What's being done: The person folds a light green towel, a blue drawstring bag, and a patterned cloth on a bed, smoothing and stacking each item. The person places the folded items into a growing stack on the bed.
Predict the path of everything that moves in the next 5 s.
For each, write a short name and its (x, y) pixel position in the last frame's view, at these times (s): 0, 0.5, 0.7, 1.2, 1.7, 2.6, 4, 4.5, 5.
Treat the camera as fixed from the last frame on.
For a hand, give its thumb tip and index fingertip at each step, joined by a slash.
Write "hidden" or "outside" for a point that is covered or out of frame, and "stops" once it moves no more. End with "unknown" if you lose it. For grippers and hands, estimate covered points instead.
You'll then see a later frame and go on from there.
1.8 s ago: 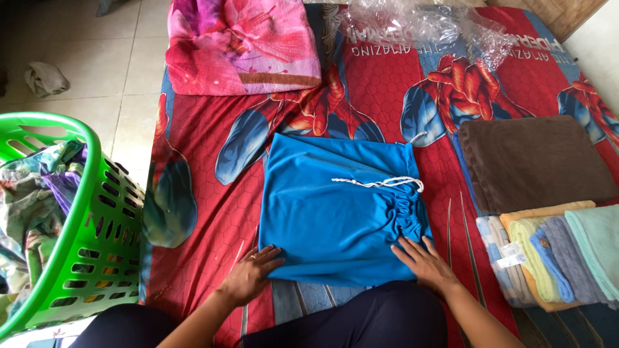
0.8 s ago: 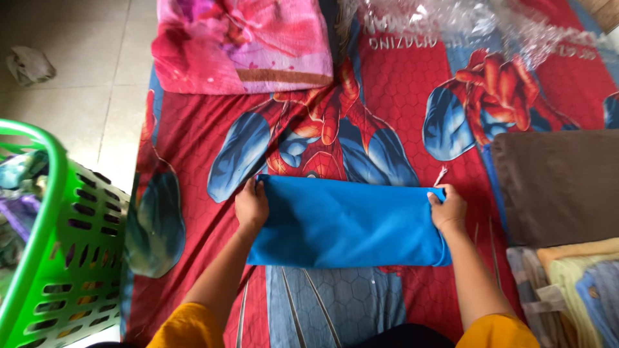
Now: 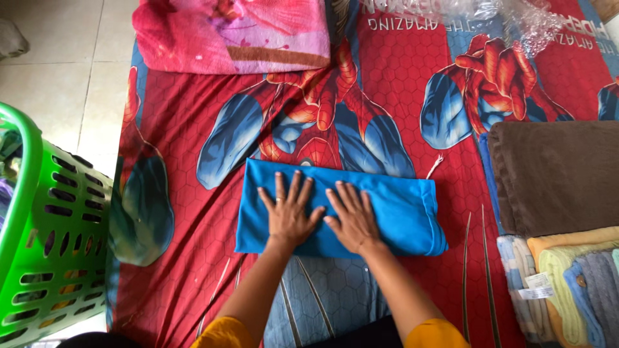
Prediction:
blue drawstring bag: (342, 211) (342, 211) (342, 211) (342, 211) (342, 211) (310, 219) (361, 229) stops
left hand: (322, 205)/(307, 176) (268, 199)/(255, 173) (260, 196)/(246, 172) (310, 225)/(295, 196) (249, 224)/(237, 218) (236, 220)/(247, 197) (341, 227)/(331, 196) (338, 223)/(329, 196) (331, 237)/(309, 210)
right hand: (326, 217)/(331, 189) (395, 204)/(410, 188) (415, 202)/(441, 188) (341, 220)/(351, 196) (376, 196)/(400, 177) (293, 205)/(294, 183) (326, 233)/(338, 195) (335, 222)/(344, 198) (377, 212)/(393, 196)

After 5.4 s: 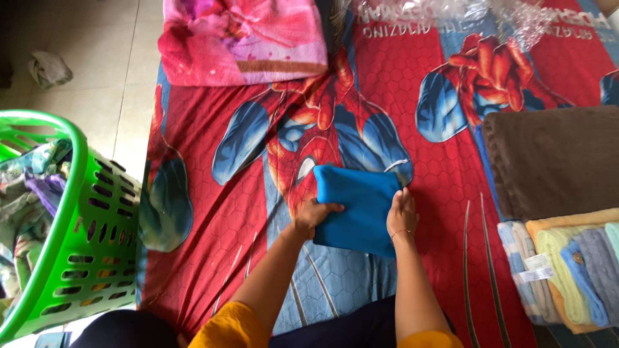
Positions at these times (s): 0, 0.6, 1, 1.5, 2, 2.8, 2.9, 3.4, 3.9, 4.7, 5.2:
blue drawstring bag: (358, 209) (325, 145) (316, 202) (311, 202) (312, 207) (317, 225) (318, 227) (338, 220) (440, 154) (488, 75) (492, 81)
left hand: (341, 208)/(333, 205) (340, 176)/(337, 154) (334, 236)/(328, 220) (312, 185)/(308, 162) (253, 180)/(247, 171) (289, 248)/(301, 235) (288, 251)/(299, 239) (304, 240)/(312, 219) (364, 202)/(361, 184) (409, 163)/(402, 136) (407, 163)/(400, 137)
right hand: (400, 193)/(407, 187) (430, 192)/(423, 190) (370, 198)/(371, 187) (305, 226)/(323, 194) (343, 204)/(359, 189) (351, 214)/(336, 221) (354, 210)/(334, 220) (361, 226)/(353, 218) (457, 163)/(451, 158) (493, 94)/(490, 91) (494, 112)/(512, 117)

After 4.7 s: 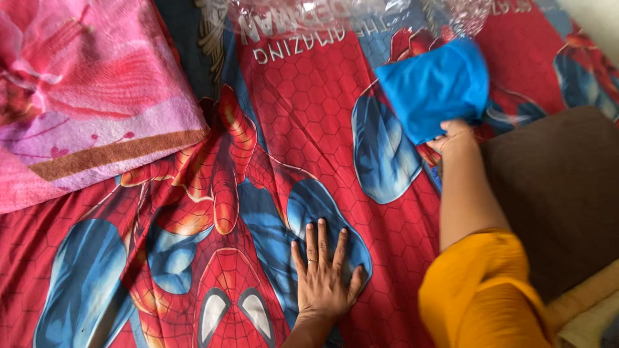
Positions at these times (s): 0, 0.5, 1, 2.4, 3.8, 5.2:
blue drawstring bag: (435, 89) (441, 94) (423, 126) stops
left hand: (360, 268)/(342, 227) (358, 268)/(340, 228) (334, 294)/(325, 252) outside outside outside
right hand: (445, 110)/(440, 106) (449, 131)/(471, 134) (324, 254)/(351, 235) outside unknown

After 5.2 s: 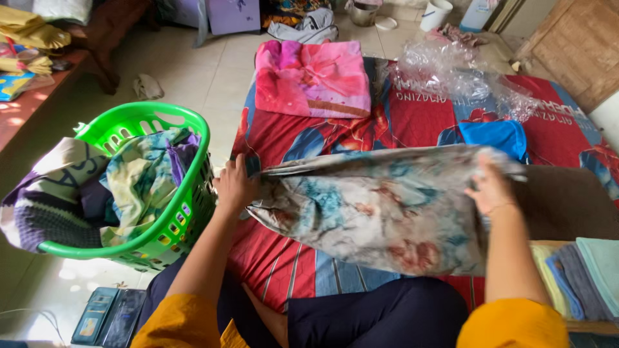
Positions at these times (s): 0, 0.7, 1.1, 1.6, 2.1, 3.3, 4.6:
grey, teal and rust patterned cloth: (377, 208) (340, 212) (356, 219) (356, 219) (354, 215) stops
left hand: (258, 183)/(244, 158) (249, 216)/(238, 225) (252, 206)/(250, 209) (250, 214)/(252, 216) (269, 226)/(272, 224) (371, 237)/(366, 213) (303, 177)/(297, 174)
right hand: (486, 168)/(484, 160) (437, 246)/(445, 249) (453, 251)/(464, 251) (433, 251)/(453, 233) (446, 260)/(466, 257) (370, 244)/(371, 220) (432, 196)/(434, 176)

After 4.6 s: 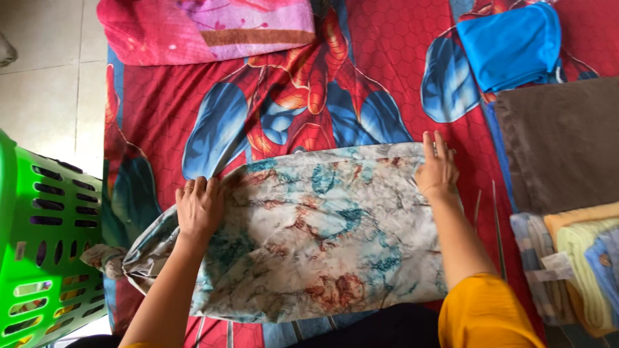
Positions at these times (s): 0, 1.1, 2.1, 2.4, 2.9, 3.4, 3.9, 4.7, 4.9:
grey, teal and rust patterned cloth: (305, 232) (306, 211) (306, 211) (312, 202) (347, 216) (368, 203) (363, 203) (378, 198) (378, 198)
left hand: (222, 187)/(212, 184) (250, 225)/(225, 198) (177, 223)/(150, 206) (153, 235)/(140, 213) (250, 203)/(231, 182) (368, 229)/(367, 200) (328, 197)/(318, 165) (341, 176)/(336, 148) (340, 170)/(333, 139)
right hand: (422, 166)/(425, 137) (407, 216)/(418, 188) (294, 263)/(292, 238) (248, 313)/(242, 277) (405, 199)/(391, 189) (403, 193)/(415, 186) (422, 186)/(446, 171) (332, 199)/(343, 170) (363, 188)/(378, 164)

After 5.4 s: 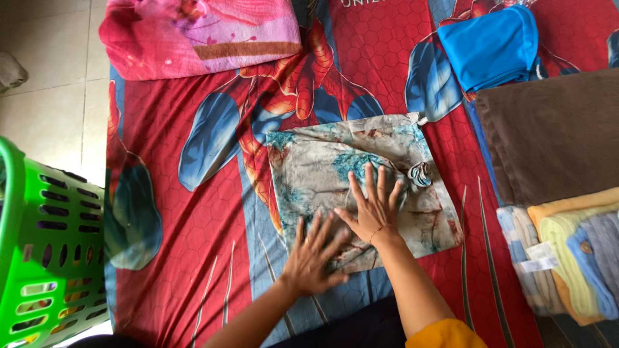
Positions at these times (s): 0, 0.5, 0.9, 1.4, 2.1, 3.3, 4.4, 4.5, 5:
grey, teal and rust patterned cloth: (360, 191) (360, 191) (360, 191) (339, 218) (336, 212) stops
left hand: (348, 273)/(345, 226) (315, 269)/(329, 241) (306, 279)/(321, 257) (267, 261)/(274, 269) (262, 227)/(258, 234) (327, 238)/(314, 208) (268, 234)/(260, 236) (269, 230)/(271, 232) (281, 231)/(287, 214)
right hand: (339, 209)/(356, 172) (337, 267)/(340, 214) (419, 232)/(386, 211) (443, 239)/(439, 235) (414, 192)/(425, 196) (357, 225)/(356, 198) (331, 218)/(351, 186) (311, 225)/(322, 189) (323, 212)/(333, 186)

